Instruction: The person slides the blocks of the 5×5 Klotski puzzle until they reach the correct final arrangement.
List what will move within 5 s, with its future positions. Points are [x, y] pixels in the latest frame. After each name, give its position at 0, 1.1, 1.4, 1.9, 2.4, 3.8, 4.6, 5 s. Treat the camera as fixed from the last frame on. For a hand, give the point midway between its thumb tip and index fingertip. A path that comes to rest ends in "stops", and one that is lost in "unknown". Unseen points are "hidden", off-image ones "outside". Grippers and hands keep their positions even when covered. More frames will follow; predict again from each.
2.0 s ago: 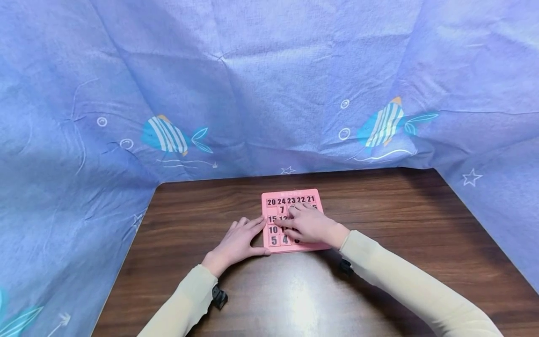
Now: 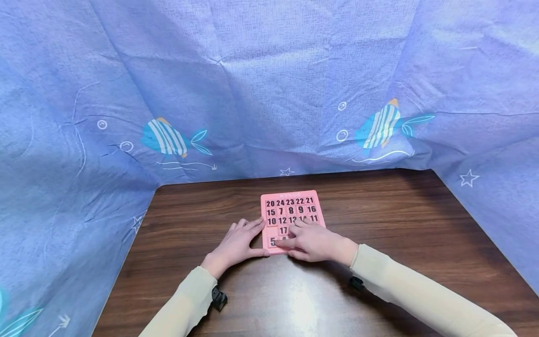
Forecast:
pink tile number 1: hidden hidden hidden hidden hidden [319, 239] [307, 240] [307, 240]
pink tile number 6: hidden hidden hidden hidden hidden [315, 228] [316, 229] [318, 239]
right hand: [281, 250] [281, 249] [279, 249] [300, 247] [292, 248] [326, 245] [319, 235] [322, 244]

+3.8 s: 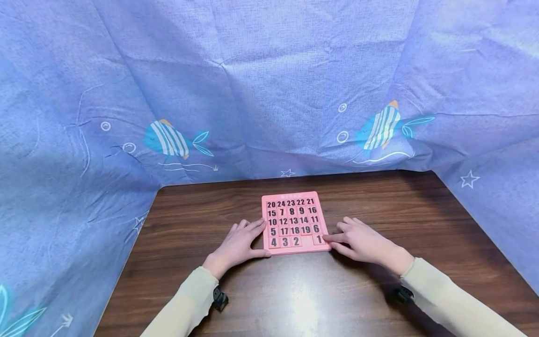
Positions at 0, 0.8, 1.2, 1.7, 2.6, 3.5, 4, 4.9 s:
pink tile number 1: [319, 240] [308, 241] stops
pink tile number 6: [316, 228] [317, 229] [318, 239] stops
right hand: [327, 245] [320, 235] [322, 245] [317, 226] [316, 219] [316, 216] [315, 217] [306, 212]

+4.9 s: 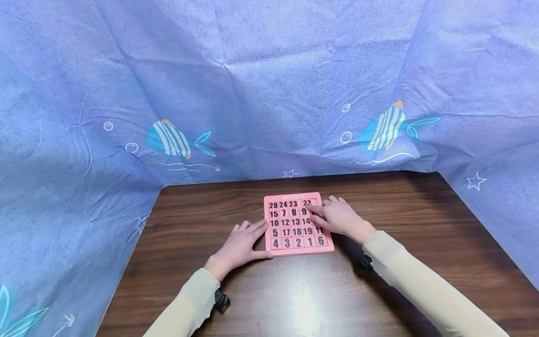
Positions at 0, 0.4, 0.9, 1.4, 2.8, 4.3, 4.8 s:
right hand: [309, 213] [309, 210] [296, 212] [301, 211] [276, 214] [279, 231] [279, 221]

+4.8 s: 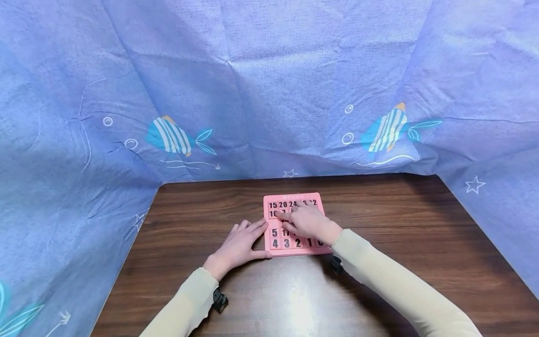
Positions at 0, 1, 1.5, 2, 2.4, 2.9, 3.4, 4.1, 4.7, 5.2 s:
pink tile number 4: [275, 243] [275, 243] [276, 243] [275, 233] stops
pink tile number 3: [286, 243] [286, 243] [286, 243] [286, 243] [286, 243] [277, 244] stops
pink tile number 2: [298, 243] [298, 243] [298, 243] [298, 243] [298, 243] [288, 243] stops
pink tile number 1: [309, 242] [309, 242] [309, 242] [309, 242] [309, 242] [309, 243] [310, 243] [300, 243] [303, 243] [298, 242]
pink tile number 6: [320, 242] [320, 242] [320, 242] [320, 242] [320, 242] [320, 242] [320, 242] [317, 242] [314, 242] [309, 242]
right hand: [279, 221] [279, 230] [281, 255] [282, 244] [305, 250] [293, 255] [313, 250] [306, 251] [323, 253] [319, 233]

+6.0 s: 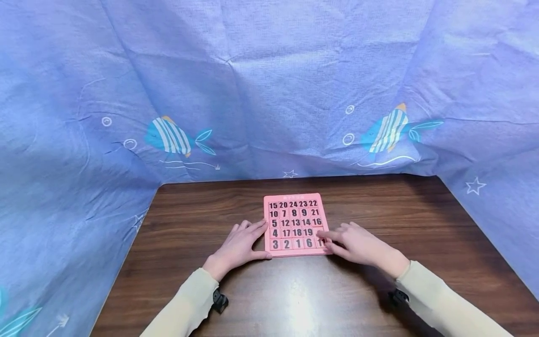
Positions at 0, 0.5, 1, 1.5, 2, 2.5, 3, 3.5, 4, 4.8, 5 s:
right hand: [323, 241] [322, 233] [321, 226] [319, 223] [317, 220] [315, 214] [310, 215] [311, 213] [300, 212] [303, 211] [293, 211]

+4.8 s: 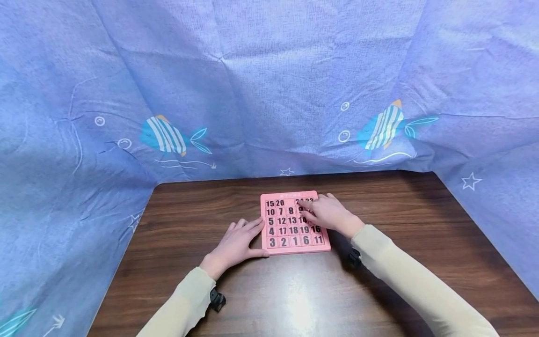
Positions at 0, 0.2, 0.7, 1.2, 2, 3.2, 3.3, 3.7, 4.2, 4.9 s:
pink tile number 15: [269, 204] [269, 204] [269, 204] [269, 204] [275, 203] [280, 203] stops
right hand: [299, 209] [289, 209] [285, 210] [292, 210] [277, 211] [275, 216] [276, 221] [277, 230] [278, 225] [280, 236]

